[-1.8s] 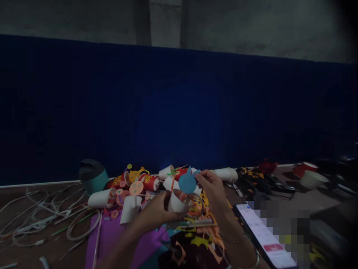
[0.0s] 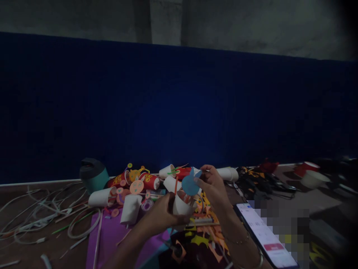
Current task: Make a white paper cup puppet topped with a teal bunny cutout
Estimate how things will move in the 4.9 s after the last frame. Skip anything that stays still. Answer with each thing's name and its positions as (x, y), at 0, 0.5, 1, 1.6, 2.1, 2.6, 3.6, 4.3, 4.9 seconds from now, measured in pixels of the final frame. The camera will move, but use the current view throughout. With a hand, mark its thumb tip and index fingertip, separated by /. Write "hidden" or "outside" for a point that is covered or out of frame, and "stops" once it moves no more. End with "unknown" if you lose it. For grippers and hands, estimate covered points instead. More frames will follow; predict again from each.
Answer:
white paper cup puppet with teal bunny head: (183, 204) (178, 195) (173, 189) (179, 194) (181, 195) (172, 189) (176, 194) (178, 196) (172, 202)
small teal paper bunny ear: (198, 174) (188, 163) (179, 153) (194, 162) (195, 165) (173, 154) (184, 156) (185, 159) (171, 165)
left hand: (187, 220)/(184, 199) (188, 206)/(179, 186) (176, 188)/(170, 178) (186, 200)/(179, 179) (191, 203)/(178, 180) (179, 192)/(169, 176) (183, 199)/(174, 176) (189, 203)/(178, 181) (148, 180)/(145, 173)
right hand: (194, 177)/(201, 169) (196, 170)/(195, 166) (186, 183)/(187, 186) (188, 179)/(183, 175) (185, 180)/(182, 178) (185, 182)/(186, 181) (189, 176)/(186, 174) (184, 181)/(180, 177) (177, 190)/(177, 195)

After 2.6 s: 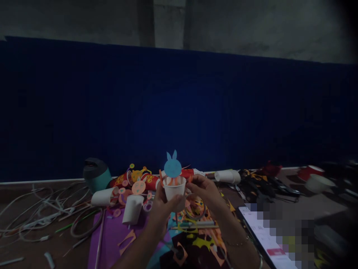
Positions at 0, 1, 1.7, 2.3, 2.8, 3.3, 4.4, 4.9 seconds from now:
white paper cup puppet with teal bunny head: (175, 190) (178, 195) (180, 197) (174, 203) (157, 223) (162, 220) (159, 222) (157, 223)
small teal paper bunny ear: (175, 155) (186, 158) (187, 161) (173, 166) (158, 189) hidden hidden hidden
left hand: (181, 193)/(171, 177) (185, 200)/(176, 177) (191, 204)/(180, 182) (150, 180)/(148, 173) (125, 251)/(129, 247) (154, 255)/(164, 248) (153, 230)/(160, 225) (111, 217)/(119, 209)
right hand: (187, 183)/(188, 183) (192, 178)/(189, 175) (186, 182)/(182, 178) (179, 191)/(179, 196) (164, 214)/(166, 207) (186, 253)/(182, 255) (215, 268)/(192, 245) (219, 256)/(197, 236)

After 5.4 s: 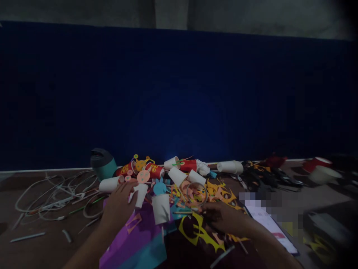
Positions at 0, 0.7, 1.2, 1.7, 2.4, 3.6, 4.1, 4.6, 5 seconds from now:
black-handled scissors: hidden hidden hidden hidden (212, 176) (213, 172) (202, 175) (187, 189) (183, 188)
orange-yellow paper piece: hidden hidden hidden hidden hidden (199, 178) (193, 184) (166, 164) (171, 168)
left hand: (137, 192)/(139, 187) (200, 232)/(198, 225) (189, 230)/(193, 224) (194, 227)/(197, 228) (195, 230)/(198, 228) (189, 183)/(189, 184) (189, 182)/(188, 183) (167, 170)/(163, 171) (175, 175)/(172, 178)
right hand: (208, 225)/(198, 215) (205, 189)/(206, 181) (222, 183)/(220, 177) (223, 191)/(216, 183) (216, 182)/(212, 175) (207, 167)/(214, 162) (196, 174)/(200, 167) (185, 202)/(188, 193) (177, 196)/(181, 193)

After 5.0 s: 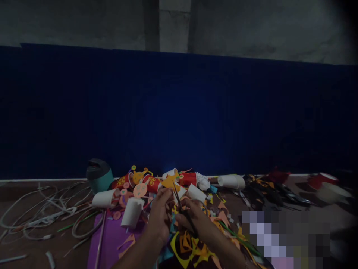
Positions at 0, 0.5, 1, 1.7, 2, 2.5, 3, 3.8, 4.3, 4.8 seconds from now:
orange-yellow paper piece: (169, 182) (172, 187) (175, 187) stops
left hand: (173, 190)/(170, 193) (179, 193)/(179, 192) (178, 193)/(177, 196) (181, 195)/(179, 199) (181, 195)/(180, 198) (180, 194)/(176, 199) (178, 191)/(175, 191) (180, 192)/(179, 189) (177, 190)/(178, 188) (179, 191)/(180, 186)
right hand: (174, 216)/(179, 212) (176, 210)/(179, 207) (174, 215)/(178, 209) (174, 214)/(179, 210) (175, 214)/(179, 211) (175, 211)/(179, 211) (175, 211)/(182, 213) (177, 208)/(180, 209) (175, 213)/(182, 209) (176, 211)/(180, 209)

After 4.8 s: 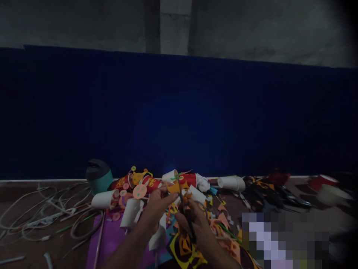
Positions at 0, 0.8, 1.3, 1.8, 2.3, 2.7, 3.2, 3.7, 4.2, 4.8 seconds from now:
left hand: (179, 192)/(180, 188) (178, 194)/(176, 194) (178, 192)/(176, 194) (178, 195)/(174, 198) (176, 193)/(171, 197) (175, 191)/(171, 195) (179, 195)/(174, 200) (176, 193)/(173, 197) (180, 197)/(177, 200) (179, 196)/(176, 202)
right hand: (176, 212)/(180, 210) (175, 214)/(178, 203) (175, 214)/(178, 198) (176, 214)/(184, 191) (176, 214)/(182, 192) (176, 213)/(182, 193) (178, 211)/(182, 195) (177, 213)/(184, 195) (177, 214)/(180, 197) (177, 212)/(181, 196)

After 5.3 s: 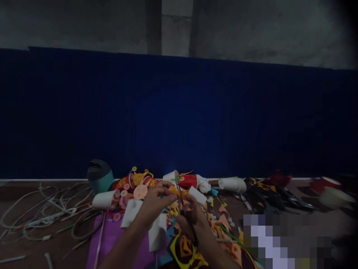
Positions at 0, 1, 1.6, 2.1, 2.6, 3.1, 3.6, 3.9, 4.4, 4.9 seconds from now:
orange-yellow paper piece: (176, 193) (176, 194) (177, 194) (176, 195) (175, 193) (176, 193) (174, 192) (173, 192) (176, 194) (187, 202)
left hand: (177, 195)/(176, 199) (176, 196)/(173, 197) (178, 197)/(175, 201) (176, 196)/(172, 200) (174, 193)/(171, 198) (175, 197)/(173, 200) (174, 195)/(170, 200) (174, 195)/(171, 200) (175, 192)/(175, 198) (186, 204)/(184, 208)

